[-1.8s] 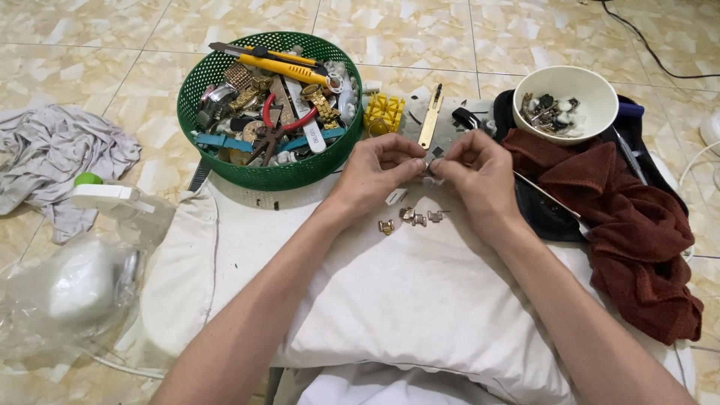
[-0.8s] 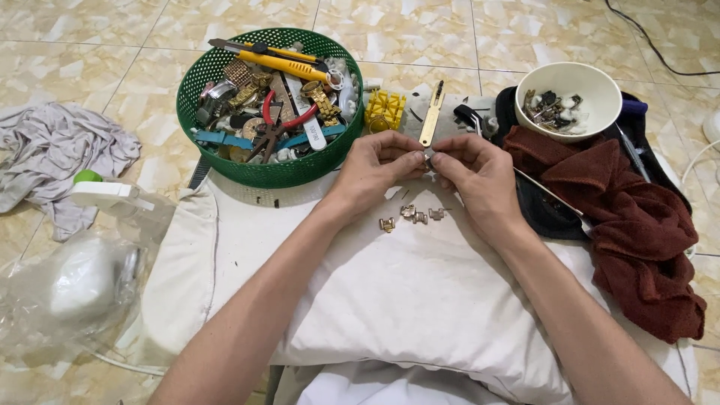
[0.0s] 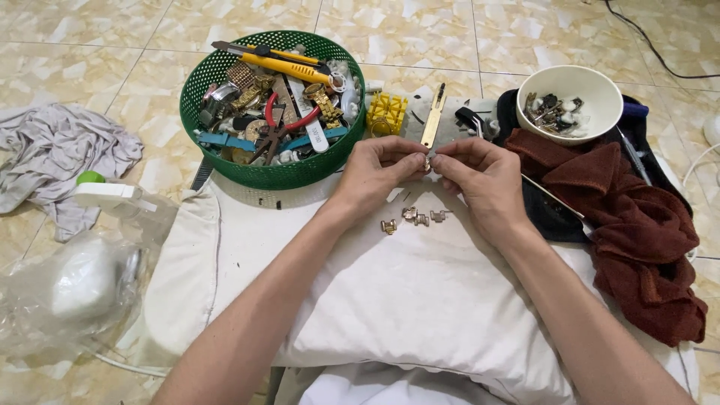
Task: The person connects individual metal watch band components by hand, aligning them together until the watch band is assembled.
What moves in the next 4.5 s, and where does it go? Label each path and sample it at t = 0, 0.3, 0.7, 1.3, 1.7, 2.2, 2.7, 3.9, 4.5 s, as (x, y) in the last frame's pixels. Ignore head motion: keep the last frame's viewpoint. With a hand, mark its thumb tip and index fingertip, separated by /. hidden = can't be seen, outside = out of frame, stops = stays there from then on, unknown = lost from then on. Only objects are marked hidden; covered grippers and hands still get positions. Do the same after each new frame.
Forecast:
right hand: (435, 162)/(441, 152) (435, 162)/(441, 140) (433, 161)/(438, 136) (436, 159)/(440, 151) (436, 159)/(442, 150) (433, 162)/(439, 151) (434, 167)/(438, 155) (426, 171)/(432, 158) (435, 164)/(439, 154)

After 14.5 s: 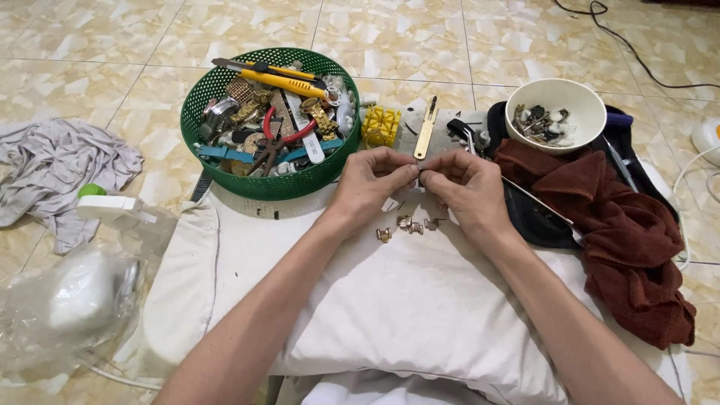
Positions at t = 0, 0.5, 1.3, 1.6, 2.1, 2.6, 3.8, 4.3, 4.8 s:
right hand: (427, 178)/(425, 168) (426, 176)/(425, 167) (426, 177)/(425, 167) (425, 175)/(424, 167) (432, 169)/(430, 160) (430, 168)/(431, 160) (435, 164)/(437, 157) (428, 169)/(430, 162) (435, 165)/(437, 157)

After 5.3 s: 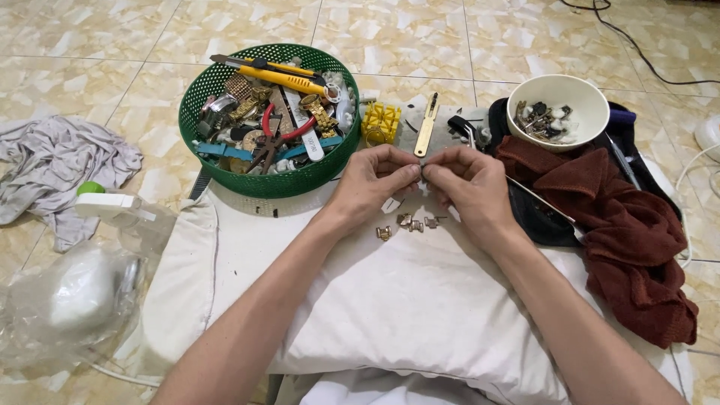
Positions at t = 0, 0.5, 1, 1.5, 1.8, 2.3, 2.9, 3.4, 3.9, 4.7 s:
right hand: (428, 172)/(430, 163) (434, 167)/(434, 160) (434, 171)/(431, 164) (433, 171)/(430, 164) (433, 171)/(431, 163) (434, 171)/(439, 163) (436, 166)/(445, 162) (436, 169)/(445, 164) (436, 168)/(443, 159) (438, 166)/(439, 155)

